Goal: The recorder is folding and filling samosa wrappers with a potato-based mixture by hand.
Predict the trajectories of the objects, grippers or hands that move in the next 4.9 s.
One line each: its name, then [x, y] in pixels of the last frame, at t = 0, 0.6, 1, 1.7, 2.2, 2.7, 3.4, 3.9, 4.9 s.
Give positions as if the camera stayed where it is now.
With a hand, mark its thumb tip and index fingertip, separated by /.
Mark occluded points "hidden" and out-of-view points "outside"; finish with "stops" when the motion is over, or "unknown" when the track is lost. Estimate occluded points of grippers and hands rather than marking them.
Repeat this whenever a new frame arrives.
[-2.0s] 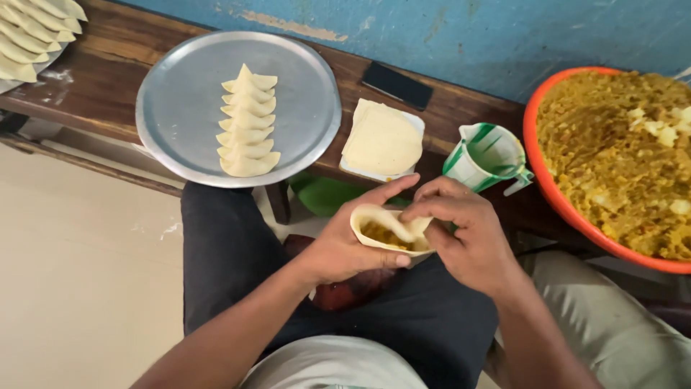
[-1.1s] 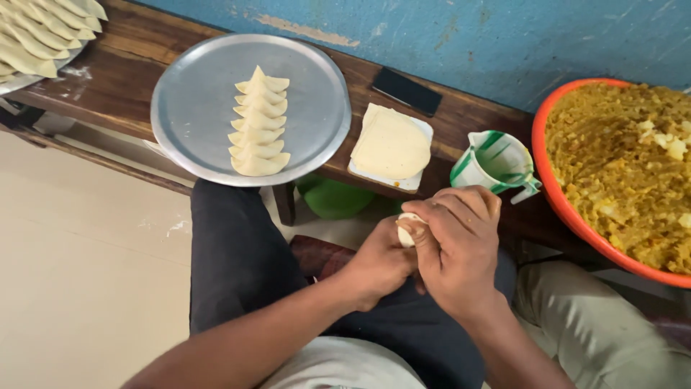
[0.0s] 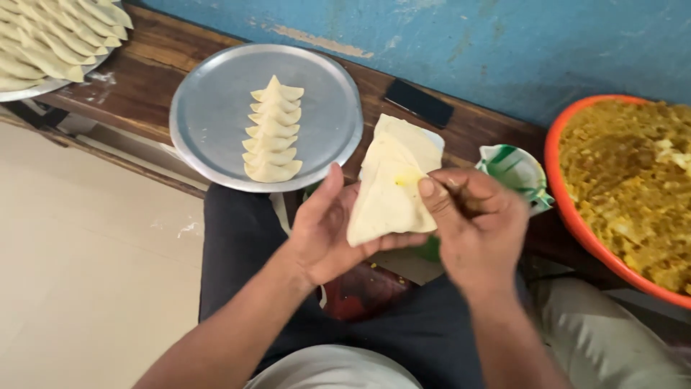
filled samosa: [391, 197] [407, 275] [351, 203] [351, 141] [271, 70] stops
samosa dough wrapper: [412, 143] [412, 143] [412, 143] [412, 143] [412, 143] [412, 143] [399, 150] [390, 152] [423, 205]
left hand: [355, 179]/[410, 177] [379, 208]/[438, 218] [300, 163]/[365, 146] [322, 172]/[319, 161] [366, 227]/[368, 212] [358, 208]/[356, 198] [354, 212]/[352, 203] [362, 209]/[364, 203] [355, 169]/[424, 190]
right hand: [417, 192]/[420, 183] [402, 279]/[451, 199] [405, 213]/[413, 164] [351, 122]/[350, 110] [284, 35]/[287, 23] [399, 101]/[399, 99] [393, 117]/[394, 113] [397, 132]/[401, 121] [374, 270]/[397, 209]

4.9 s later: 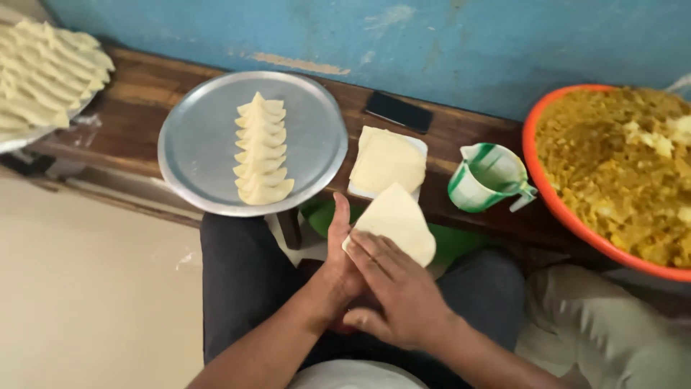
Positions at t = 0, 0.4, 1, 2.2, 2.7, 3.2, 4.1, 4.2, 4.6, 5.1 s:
samosa dough wrapper: [396, 225] [376, 246] [388, 252] [371, 234] [382, 254] [384, 248] [386, 223] [389, 223] [373, 217] [381, 225]
portion of yellow potato filling: hidden hidden hidden hidden hidden [565, 199] [377, 233] [382, 228] [367, 229] hidden
left hand: [331, 199]/[398, 208] [322, 197]/[399, 203] [380, 216]/[405, 217] [390, 255]/[382, 219] [396, 275]/[391, 237] [399, 269]/[394, 232] [394, 240]/[390, 214] [394, 239]/[390, 218] [390, 239]/[382, 210] [389, 250]/[388, 219]
right hand: [358, 294]/[371, 234] [392, 235]/[402, 197] [435, 238]/[411, 238] [414, 236]/[414, 223] [541, 164]/[544, 155] [568, 190]/[563, 187] [392, 259]/[374, 232] [388, 261]/[370, 233] [452, 180]/[453, 162] [360, 279]/[365, 223]

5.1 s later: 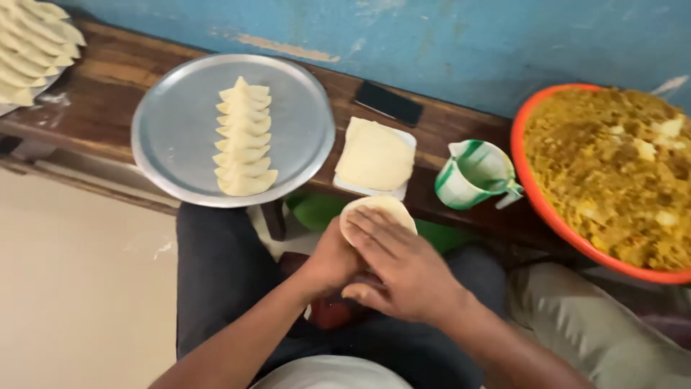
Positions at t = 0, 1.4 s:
samosa dough wrapper: [378, 219] [387, 240]
left hand: [385, 247]/[386, 215] [403, 260]/[414, 228]
right hand: [354, 276]/[364, 218] [402, 231]/[401, 225]

